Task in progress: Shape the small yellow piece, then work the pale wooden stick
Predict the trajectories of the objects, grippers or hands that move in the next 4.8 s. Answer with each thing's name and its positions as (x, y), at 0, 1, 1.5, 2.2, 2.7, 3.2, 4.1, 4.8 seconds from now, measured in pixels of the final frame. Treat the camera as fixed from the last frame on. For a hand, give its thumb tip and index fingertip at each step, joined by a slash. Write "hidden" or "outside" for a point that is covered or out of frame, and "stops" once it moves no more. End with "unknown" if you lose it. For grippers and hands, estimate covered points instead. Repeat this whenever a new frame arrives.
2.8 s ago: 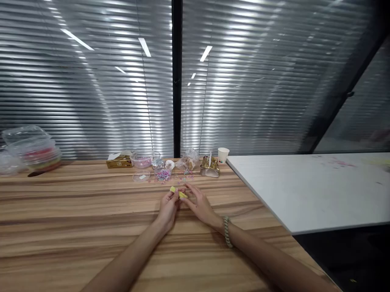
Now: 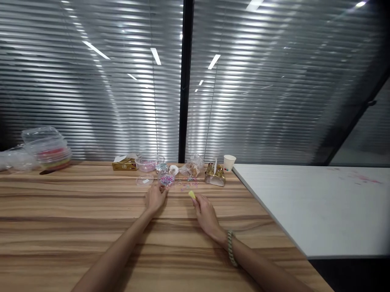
small yellow folded piece: (192, 195) (188, 199) (190, 203) stops
left hand: (167, 189)/(165, 188) (188, 210)/(189, 209) (184, 207)/(184, 203) (183, 207)/(181, 201) (183, 207)/(182, 204) (182, 206)/(181, 204) (184, 206)/(182, 207) (189, 211)/(187, 211)
right hand: (195, 199)/(190, 200) (186, 202)/(184, 203) (183, 207)/(181, 206) (183, 208)/(179, 204) (183, 206)/(181, 208) (185, 203)/(185, 207) (184, 207)/(182, 206) (186, 204)/(186, 207)

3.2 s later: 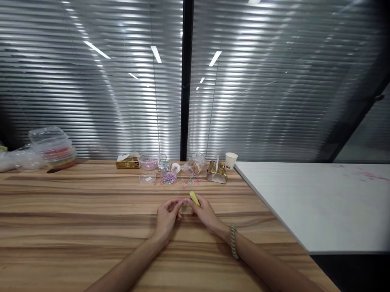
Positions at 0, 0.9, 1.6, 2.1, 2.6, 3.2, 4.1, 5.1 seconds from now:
small yellow folded piece: (194, 198) (193, 199) (194, 198) (196, 196) (193, 199) (188, 197) (184, 204) (183, 202)
left hand: (185, 202)/(183, 200) (186, 202)/(184, 203) (191, 207)/(189, 207) (190, 208)/(192, 213) (182, 202)/(186, 197) (182, 203)/(183, 196) (183, 203)/(184, 198) (186, 205)/(188, 210)
right hand: (187, 199)/(187, 203) (186, 203)/(184, 203) (188, 200)/(188, 203) (189, 199)/(190, 200) (184, 204)/(184, 200) (188, 199)/(183, 194) (185, 207)/(181, 197) (189, 203)/(183, 195)

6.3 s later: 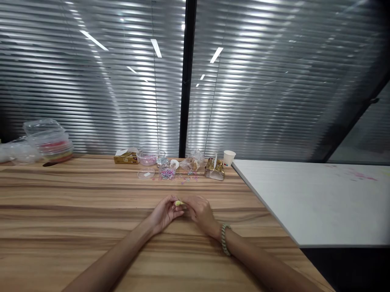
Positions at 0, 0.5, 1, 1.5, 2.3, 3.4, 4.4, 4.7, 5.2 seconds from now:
small yellow folded piece: (179, 203) (180, 201) (180, 201) (177, 204) (172, 187) (181, 199) stops
left hand: (177, 200)/(175, 202) (178, 196)/(179, 199) (179, 196)/(178, 198) (172, 191)/(172, 190) (167, 188)/(166, 190) (178, 198)/(180, 197) (182, 201)/(186, 200) (184, 202)/(187, 202) (183, 201)/(186, 204)

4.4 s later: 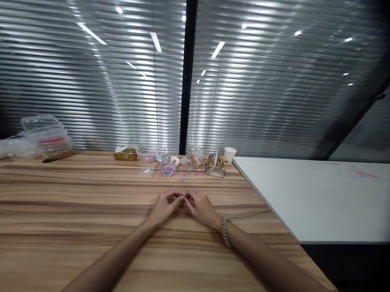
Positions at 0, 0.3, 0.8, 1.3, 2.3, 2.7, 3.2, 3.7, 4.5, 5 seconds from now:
left hand: (183, 197)/(186, 197) (185, 198)/(187, 199) (184, 197)/(186, 200) (183, 196)/(186, 197) (185, 198)/(186, 201) (185, 197)/(186, 201) (185, 199)/(184, 204) stops

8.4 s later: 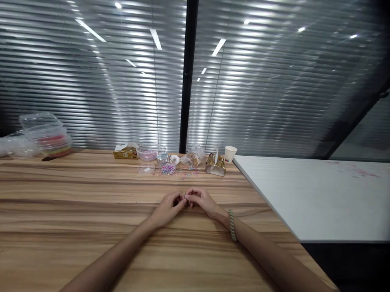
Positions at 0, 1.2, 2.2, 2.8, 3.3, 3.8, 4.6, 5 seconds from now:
right hand: (185, 197)/(186, 199) (185, 197)/(186, 200) (184, 197)/(185, 201) (184, 197)/(185, 201) (184, 197)/(184, 200) (186, 194)/(187, 197) (190, 190)/(190, 191) (190, 191)/(188, 193)

